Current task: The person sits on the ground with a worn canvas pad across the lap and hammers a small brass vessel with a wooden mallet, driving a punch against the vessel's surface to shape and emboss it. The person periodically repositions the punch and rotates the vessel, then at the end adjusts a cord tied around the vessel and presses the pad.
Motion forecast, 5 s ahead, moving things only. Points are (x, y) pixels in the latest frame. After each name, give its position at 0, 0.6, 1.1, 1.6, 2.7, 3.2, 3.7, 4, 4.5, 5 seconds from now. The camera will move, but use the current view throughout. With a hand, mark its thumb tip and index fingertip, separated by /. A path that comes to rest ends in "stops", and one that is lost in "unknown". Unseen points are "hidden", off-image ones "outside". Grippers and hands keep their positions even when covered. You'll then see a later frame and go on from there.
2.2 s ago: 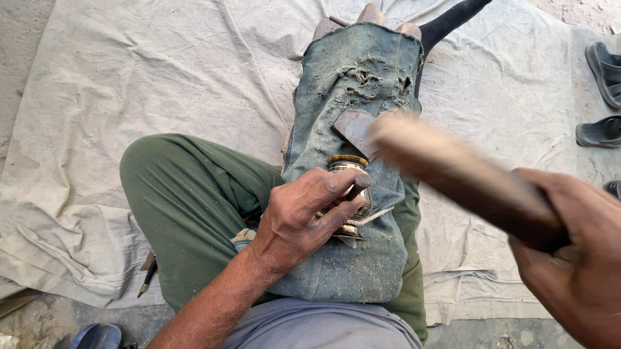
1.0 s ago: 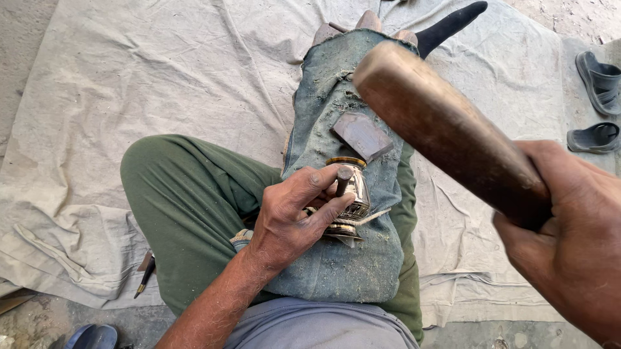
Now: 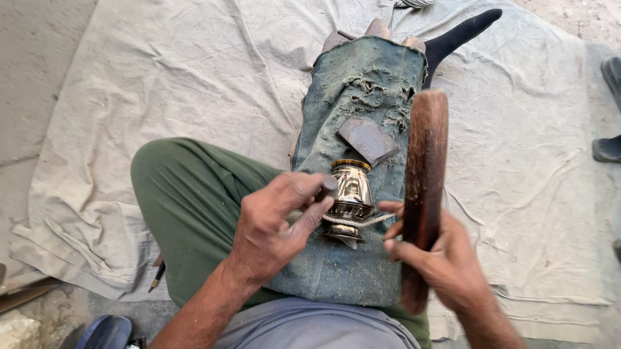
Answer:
wooden mallet: (424, 199) (425, 213) (471, 231) (455, 250) (550, 235) (521, 165) (475, 186) (458, 203) (528, 181) (478, 212)
dark metal punch: (324, 189) (330, 186) (388, 191) (386, 200) (374, 186) (384, 194) (392, 195) (391, 197) (372, 188) (375, 191)
left hand: (328, 206)/(328, 180) (337, 211)/(335, 180) (384, 211)/(391, 183) (383, 213)/(397, 184) (374, 207)/(380, 173) (377, 211)/(390, 182) (379, 212)/(392, 181) (372, 215)/(393, 186) (371, 207)/(373, 174) (368, 209)/(380, 175)
right hand: (389, 245)/(391, 216) (392, 261)/(391, 228) (438, 305)/(462, 260) (464, 287)/(485, 232) (489, 287)/(525, 251) (482, 243)/(507, 220) (488, 245)/(506, 196) (493, 252)/(504, 207) (517, 246)/(536, 217) (531, 245)/(530, 210)

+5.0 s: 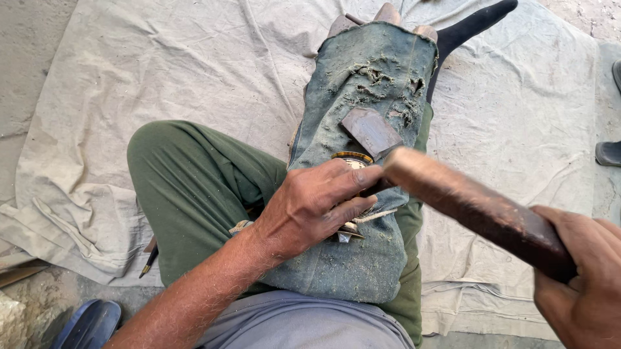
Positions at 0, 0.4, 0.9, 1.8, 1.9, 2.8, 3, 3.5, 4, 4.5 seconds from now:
wooden mallet: (480, 211) (496, 213) (483, 210) (470, 164) (462, 170) (466, 185) (536, 271) (490, 192) (438, 238) (435, 240)
dark metal punch: (376, 186) (382, 185) (383, 195) (351, 175) (352, 179) (354, 193) (257, 162) (367, 171) (418, 179) (420, 190)
left hand: (368, 205)/(382, 169) (373, 204)/(385, 170) (372, 209)/(392, 180) (355, 196)/(356, 162) (356, 199)/(358, 163) (359, 207)/(364, 180) (286, 179)/(270, 153) (366, 200)/(370, 165) (404, 200)/(427, 168) (416, 190)/(415, 189)
right hand: (533, 248)/(536, 212) (526, 246)/(540, 216) (528, 257)/(539, 226) (536, 225)/(536, 173) (535, 224)/(536, 168) (524, 245)/(532, 201) (441, 256)/(478, 245) (382, 249)/(404, 233) (408, 277)/(426, 257) (407, 280)/(417, 254)

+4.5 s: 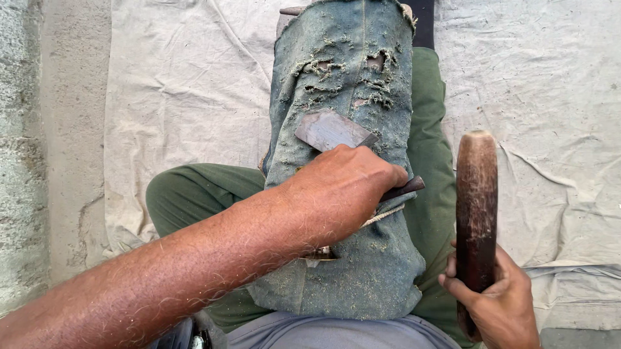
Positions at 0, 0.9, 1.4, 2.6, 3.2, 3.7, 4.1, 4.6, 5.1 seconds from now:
wooden mallet: (476, 228) (468, 207) (468, 208) (551, 183) (517, 182) (568, 166) (546, 166) (604, 142) (574, 148)
dark metal punch: (402, 190) (402, 185) (400, 185) (390, 186) (384, 186) (382, 182) (379, 180) (379, 175) (371, 177)
left hand: (393, 192)/(399, 187) (380, 189)/(401, 180) (378, 186)/(402, 171) (359, 195)/(397, 175) (363, 214)/(393, 173) (357, 204)/(387, 167) (357, 205)/(385, 167) (347, 180)/(383, 158) (347, 194)/(378, 161)
right hand: (444, 280)/(455, 248) (459, 272)/(468, 247) (466, 264)/(471, 231) (495, 259)/(498, 229) (491, 256)/(500, 216) (493, 241)/(505, 203) (498, 239)/(508, 203) (515, 229)/(525, 190) (544, 208)/(550, 179)

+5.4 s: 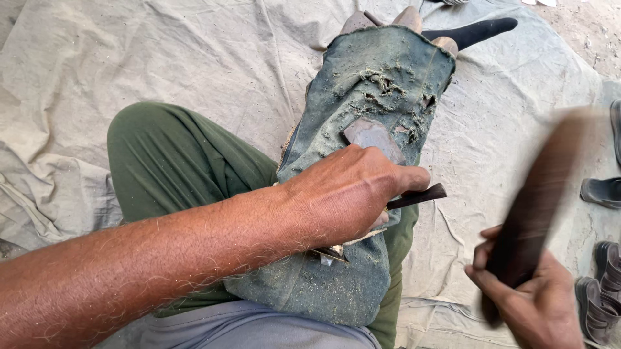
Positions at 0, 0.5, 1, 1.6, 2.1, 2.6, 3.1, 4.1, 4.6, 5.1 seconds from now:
wooden mallet: (534, 213) (531, 199) (574, 197) (585, 218) (518, 192) (490, 206) (586, 192) (575, 148) (498, 192) (488, 181)
dark metal punch: (416, 197) (413, 194) (407, 192) (408, 191) (402, 187) (396, 185) (393, 182) (384, 176) (380, 176) (373, 176)
left hand: (380, 203)/(427, 184) (383, 217)/(425, 177) (377, 218)/(418, 174) (378, 220)/(413, 176) (380, 216)/(410, 171) (374, 208)/(407, 170) (373, 213)/(402, 170) (366, 207)/(392, 166) (362, 207)/(381, 169) (356, 210)/(379, 163)
right hand: (467, 269)/(480, 239) (477, 265)/(492, 235) (484, 250)/(502, 222) (507, 242)/(541, 205) (501, 272)/(511, 247) (510, 259)/(521, 226) (509, 247)/(526, 203) (510, 235)/(529, 199) (523, 239)/(534, 216) (510, 222)/(522, 201)

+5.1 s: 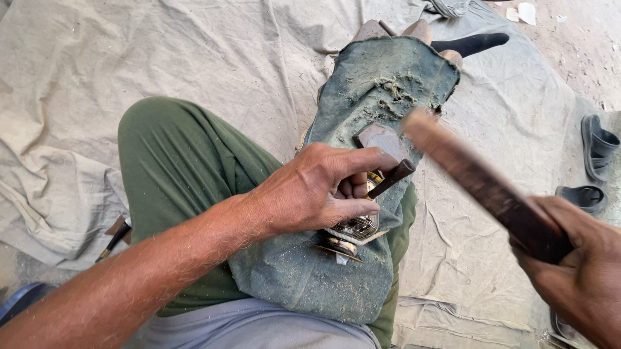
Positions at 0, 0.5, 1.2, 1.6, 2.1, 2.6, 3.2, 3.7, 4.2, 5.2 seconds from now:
wooden mallet: (487, 187) (574, 144) (528, 150) (591, 109) (570, 109) (487, 225) (404, 262) stops
dark metal punch: (391, 179) (387, 177) (379, 172) (377, 173) (372, 172) (258, 157) (333, 266) (317, 244) (309, 247) (309, 233)
small brass vessel: (357, 220) (357, 220) (357, 220) (357, 220) (357, 220) (357, 220) (391, 219) (405, 223) (415, 232) (426, 237)
left hand: (373, 211)/(397, 168) (373, 208)/(390, 166) (369, 210)/(387, 164) (368, 206)/(384, 166) (363, 207)/(378, 165) (280, 188)/(269, 154) (330, 269)/(349, 252) (320, 264)/(319, 244) (309, 258)/(310, 243) (309, 260)/(309, 235)
right hand: (508, 225)/(519, 207) (512, 235)/(519, 208) (522, 216)/(537, 187) (534, 217)/(543, 189) (536, 200)/(557, 166) (435, 254)/(456, 233) (335, 266)/(345, 250) (348, 260)/(357, 248) (351, 262)/(361, 251) (350, 269)/(359, 251)

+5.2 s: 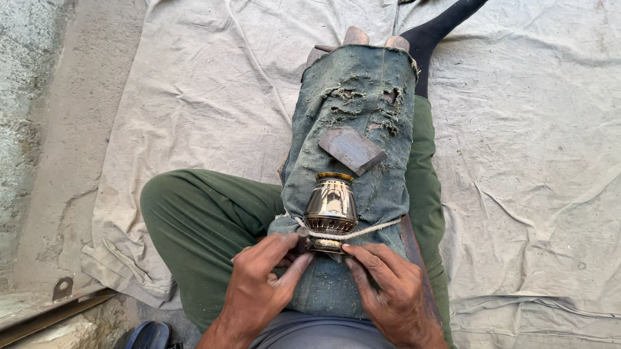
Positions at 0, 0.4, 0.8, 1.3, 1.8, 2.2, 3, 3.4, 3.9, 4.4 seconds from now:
wooden mallet: (411, 248) (411, 248) (438, 268) (483, 218) (584, 233) (545, 319) (527, 258) (456, 247) (466, 237) (485, 234)
dark metal punch: (302, 238) (284, 230) (333, 205) (362, 206) (365, 207) (292, 195) (392, 189) (399, 192) (403, 197) (406, 198)
left hand: (308, 262)/(302, 240) (305, 252)/(300, 234) (343, 227)/(338, 201) (357, 226)/(359, 196) (358, 224)/(358, 197) (306, 214)/(298, 192) (381, 214)/(388, 184) (382, 204)/(404, 181) (382, 197)/(399, 195) (379, 206)/(404, 192)
right hand: (348, 264)/(349, 245) (405, 264)/(404, 249) (433, 297)/(456, 253) (500, 280)/(515, 240) (516, 253)/(526, 211) (452, 295)/(482, 290) (441, 290)/(458, 270) (420, 288)/(428, 270) (435, 279)/(445, 262) (445, 275)/(459, 255)

